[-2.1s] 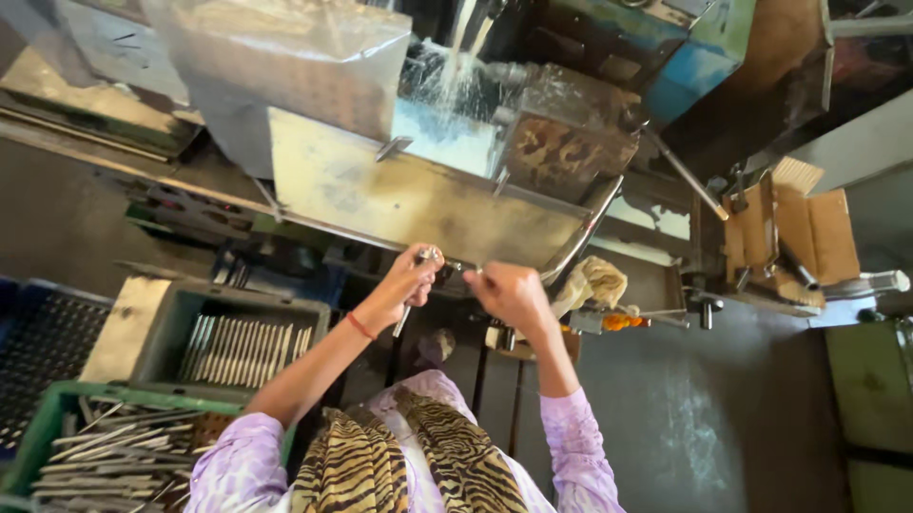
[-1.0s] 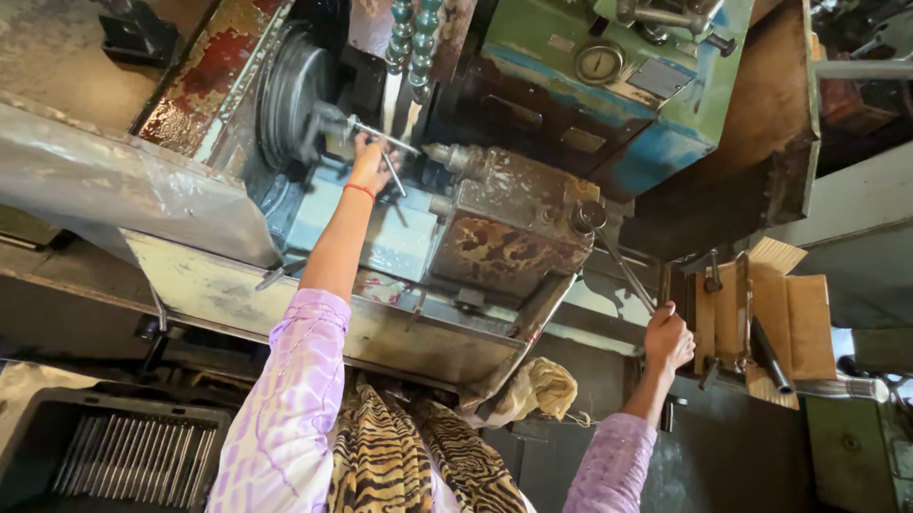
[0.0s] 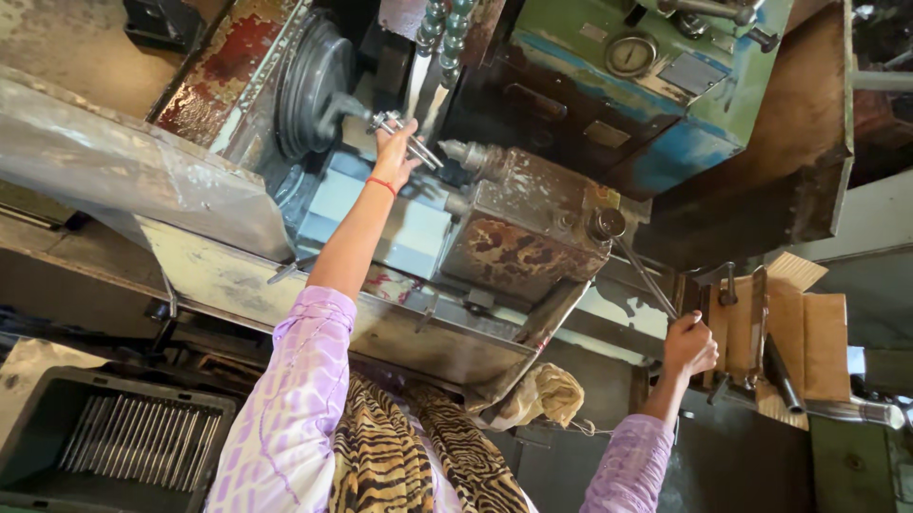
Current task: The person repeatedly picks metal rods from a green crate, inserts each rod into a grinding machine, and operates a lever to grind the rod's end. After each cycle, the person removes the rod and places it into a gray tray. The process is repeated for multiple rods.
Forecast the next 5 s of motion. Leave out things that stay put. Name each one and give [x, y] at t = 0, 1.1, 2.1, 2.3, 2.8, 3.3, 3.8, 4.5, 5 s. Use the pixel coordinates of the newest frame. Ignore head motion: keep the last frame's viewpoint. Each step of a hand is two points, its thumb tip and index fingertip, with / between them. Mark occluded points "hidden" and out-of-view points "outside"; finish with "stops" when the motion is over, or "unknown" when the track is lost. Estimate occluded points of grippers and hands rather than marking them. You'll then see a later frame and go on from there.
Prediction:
long steel lever: [649, 281] [654, 287] [646, 263] stops
steel rod: [415, 144] [408, 128] [426, 101] [426, 101] [426, 101] hidden hidden hidden hidden
steel rod: [407, 145] [392, 128] [375, 207] [329, 241] [266, 299] [261, 320] [292, 291] hidden hidden
steel rod: hidden hidden hidden hidden [157, 497] [157, 497] [157, 497] [225, 434] [228, 382]
ring-shaped metal drive clamp: [391, 120] [375, 113] [396, 90] [396, 90] hidden hidden hidden hidden hidden
ring-shaped metal drive clamp: [379, 123] [360, 117] [376, 181] [332, 234] [267, 296] [261, 316] [284, 274] [418, 299] [367, 304]
left hand: [421, 113]/[400, 109] [407, 100]/[373, 87] [399, 185]/[388, 203] [358, 236]/[343, 246] [288, 273]/[283, 303] [280, 289]/[270, 319] [309, 288]/[305, 293] [266, 408]/[256, 417] [280, 342]/[263, 327]
right hand: [699, 305]/[691, 324] [686, 316]/[681, 331] [563, 400]/[557, 404] [588, 365]/[584, 372] [317, 283]/[317, 298] [309, 279]/[301, 291] [312, 267]/[314, 261] [444, 304]/[446, 298] [399, 306]/[401, 297]

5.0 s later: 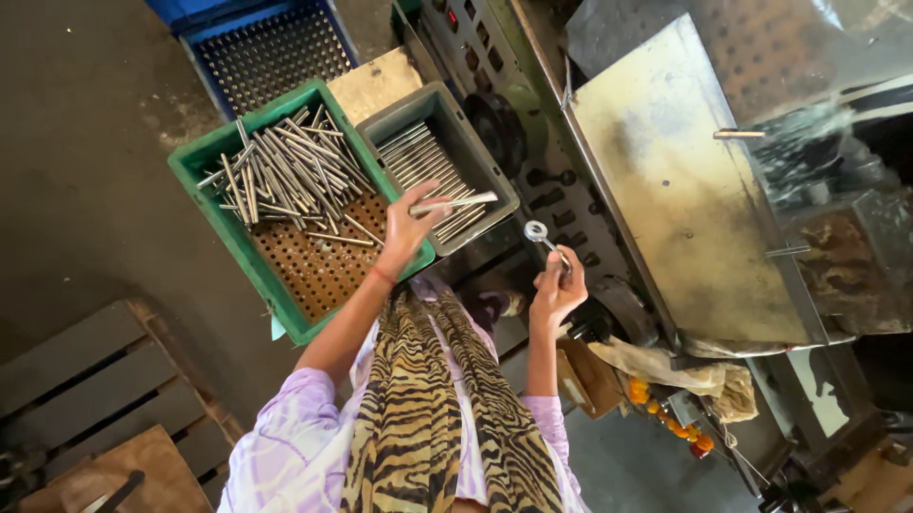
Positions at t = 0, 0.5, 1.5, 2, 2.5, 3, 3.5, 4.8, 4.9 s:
steel rod: [454, 204] [512, 216] [585, 219] [609, 239] [624, 245] [619, 242] [503, 240] [697, 207] [693, 208]
ring-shaped metal drive clamp: [536, 232] [527, 207] [541, 211] [555, 226] [569, 227] [568, 228] [497, 201] [648, 171] [648, 171]
small dark tightening key: hidden hidden [558, 246] [570, 270] [578, 273] [583, 279] [578, 296] hidden hidden
left hand: [443, 206]/[438, 186] [522, 219]/[533, 197] [555, 229]/[555, 212] [567, 248]/[569, 234] [574, 244]/[580, 231] [573, 251]/[576, 236] [505, 208]/[504, 202] [649, 171]/[637, 174] [649, 171]/[639, 173]
right hand: [554, 254]/[558, 249] [553, 231]/[549, 223] [558, 247]/[564, 241] [566, 265]/[570, 259] [567, 290]/[578, 298] [584, 289]/[583, 308] [569, 278]/[572, 299] [631, 385]/[627, 391] [654, 386]/[645, 396]

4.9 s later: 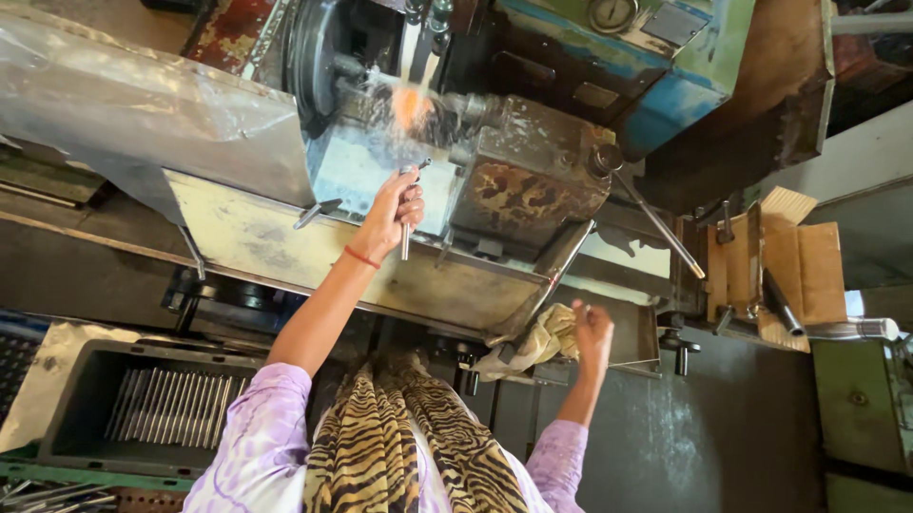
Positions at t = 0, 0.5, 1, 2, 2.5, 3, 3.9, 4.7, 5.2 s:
long steel lever: [659, 224] [659, 224] [652, 231] [648, 239] [647, 241] [647, 239] [645, 238] [635, 213] [635, 213]
steel rod: [408, 90] [408, 90] [408, 90] [391, 110] [390, 116] [407, 115] [373, 118] [365, 198] [238, 307]
steel rod: [405, 225] [405, 224] [415, 191] [400, 155] [403, 146] [417, 116] [396, 112] [405, 79] [405, 79]
ring-shaped metal drive clamp: [374, 78] [374, 78] [374, 78] [374, 78] [368, 89] [376, 80] [346, 103] [329, 160] [208, 315]
ring-shaped metal drive clamp: [411, 171] [405, 169] hidden hidden hidden [389, 93] [360, 105] [377, 76] hidden
left hand: [411, 172]/[407, 178] [407, 173]/[403, 177] [424, 140]/[412, 144] [394, 102]/[374, 87] [393, 97]/[378, 89] [410, 84]/[391, 78] [381, 93]/[351, 88] [390, 172]/[387, 185] [283, 280]/[286, 292]
right hand: [576, 301]/[578, 313] [588, 251]/[577, 260] [699, 236]/[708, 252] [696, 265]/[686, 284] [693, 274]/[684, 291] [703, 272]/[691, 291] [692, 284]/[686, 300] [568, 376]/[554, 375] [620, 301]/[608, 301]

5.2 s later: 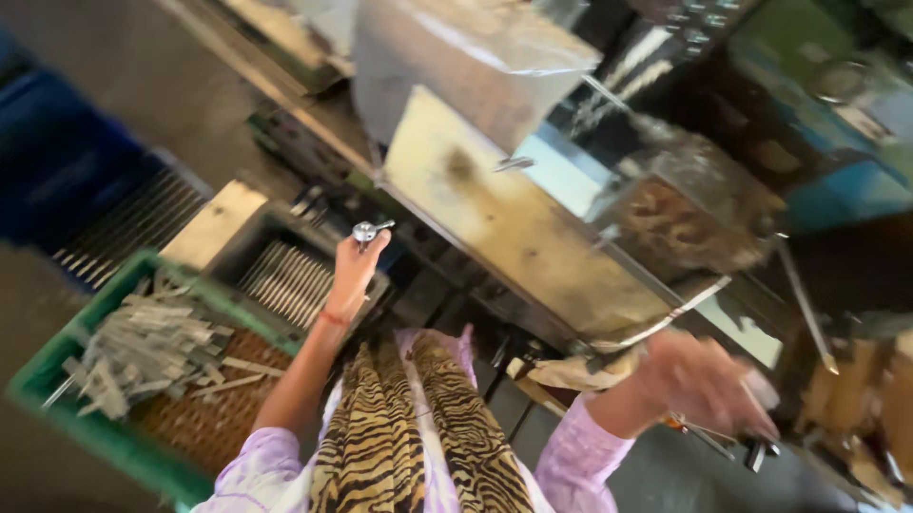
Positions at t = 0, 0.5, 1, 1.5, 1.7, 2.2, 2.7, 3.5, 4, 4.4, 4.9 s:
steel rod: [362, 239] [313, 259] [361, 248] [366, 259] [358, 248] [389, 272] hidden hidden hidden hidden hidden
steel rod: [254, 368] [254, 368] [254, 368] [254, 368] [254, 368] [254, 368] [277, 356] [368, 294] [373, 303] [388, 337] [420, 321]
ring-shaped metal drive clamp: [365, 232] [314, 251] [362, 245] [369, 255] [360, 245] [439, 212] [480, 295] [437, 256] [436, 252] [443, 287] [459, 252]
left hand: [387, 234]/[384, 246] [337, 245]/[332, 263] [385, 228]/[376, 253] [391, 238]/[369, 257] [381, 219]/[372, 246] [401, 267]/[396, 248] [321, 340]/[327, 323] [410, 267]/[411, 269] [442, 264]/[443, 242] [447, 298]/[446, 275] [472, 266]/[468, 256]
right hand: [722, 378]/[707, 373] outside/[586, 508] [409, 238]/[399, 255] [407, 237]/[398, 249] [393, 232]/[387, 231] [466, 227]/[464, 222] [503, 307]/[501, 303] [464, 272]/[461, 264] [471, 272]/[464, 263] [475, 278]/[461, 295] [488, 276]/[491, 274]

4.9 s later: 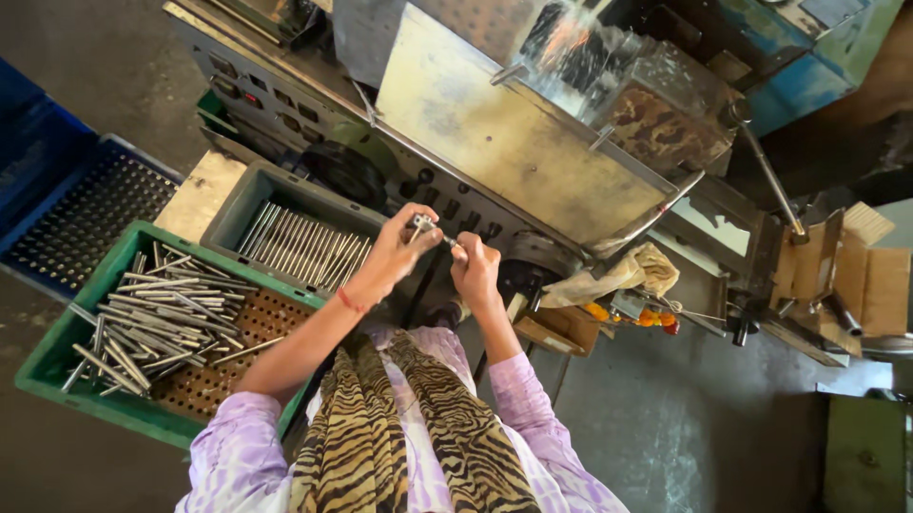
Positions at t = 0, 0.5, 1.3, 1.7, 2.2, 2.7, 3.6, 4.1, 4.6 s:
long steel lever: [772, 180] [772, 180] [772, 180] [772, 180] [772, 180] [730, 213] [703, 250] [709, 254] [714, 249]
steel rod: hidden hidden hidden hidden hidden [527, 55] [485, 83] [484, 85] [488, 90]
steel rod: [415, 234] [435, 249] [444, 246] [446, 247] [365, 233] [488, 151] [498, 119] stops
ring-shaped metal drive clamp: [425, 225] [442, 238] [453, 231] [449, 238] [365, 233] [489, 130] hidden hidden hidden
small dark tightening key: [455, 245] [476, 262] [486, 258] [484, 266] [541, 272] hidden hidden hidden hidden
left hand: [440, 237]/[435, 228] [462, 248]/[454, 234] [468, 241]/[464, 231] [464, 248]/[459, 240] [378, 237]/[370, 228] [500, 140]/[497, 135] [490, 76]/[478, 72] [481, 80]/[479, 74] [487, 77]/[477, 65]
right hand: [457, 246]/[461, 244] [473, 260]/[476, 253] [495, 270]/[506, 284] [492, 268]/[502, 290] [524, 258]/[537, 272] [718, 240]/[716, 262] [733, 297]/[720, 319] [737, 301]/[723, 323] [737, 307]/[721, 326]

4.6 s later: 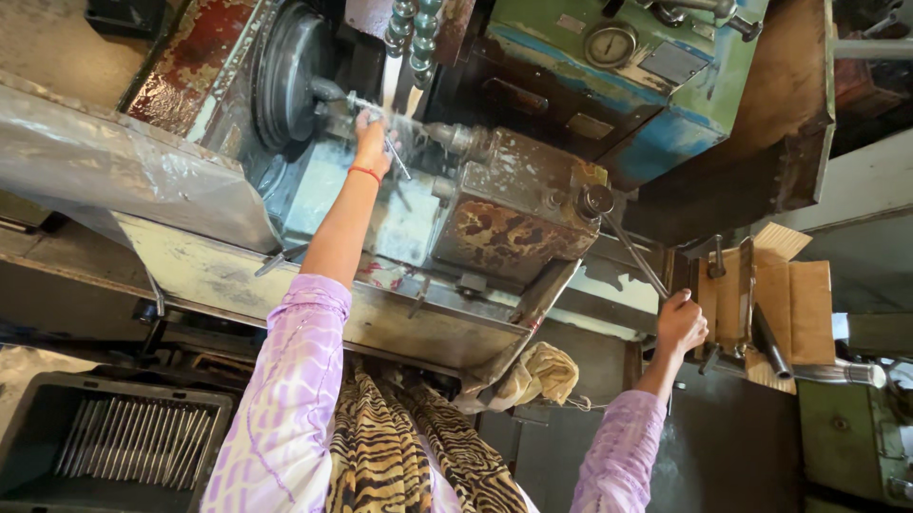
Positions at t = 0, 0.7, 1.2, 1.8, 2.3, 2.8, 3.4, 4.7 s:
steel rod: [389, 117] [403, 124] [387, 130] [378, 124] [391, 139] [267, 269] [282, 286] [301, 288]
steel rod: [397, 157] [416, 125] [400, 128] [392, 119] [402, 97] [402, 97] [402, 97] hidden
ring-shaped metal drive clamp: hidden [392, 93] [370, 110] [355, 106] [372, 87] [392, 63] hidden hidden
ring-shaped metal drive clamp: [352, 101] [375, 90] [354, 109] [341, 111] [375, 96] [271, 260] [264, 263] [336, 279]
left hand: [387, 101]/[376, 89] [419, 93]/[397, 79] [398, 99]/[372, 88] [384, 94]/[355, 86] [402, 103]/[399, 112] [297, 253]/[291, 260] [244, 243]/[266, 240] [254, 257]/[249, 274]
right hand: [688, 283]/[678, 303] [692, 284]/[683, 305] [693, 285]/[683, 304] [683, 293]/[682, 308] [558, 394]/[548, 397] [567, 352]/[558, 354] [510, 182]/[526, 187] [344, 270]/[350, 273]

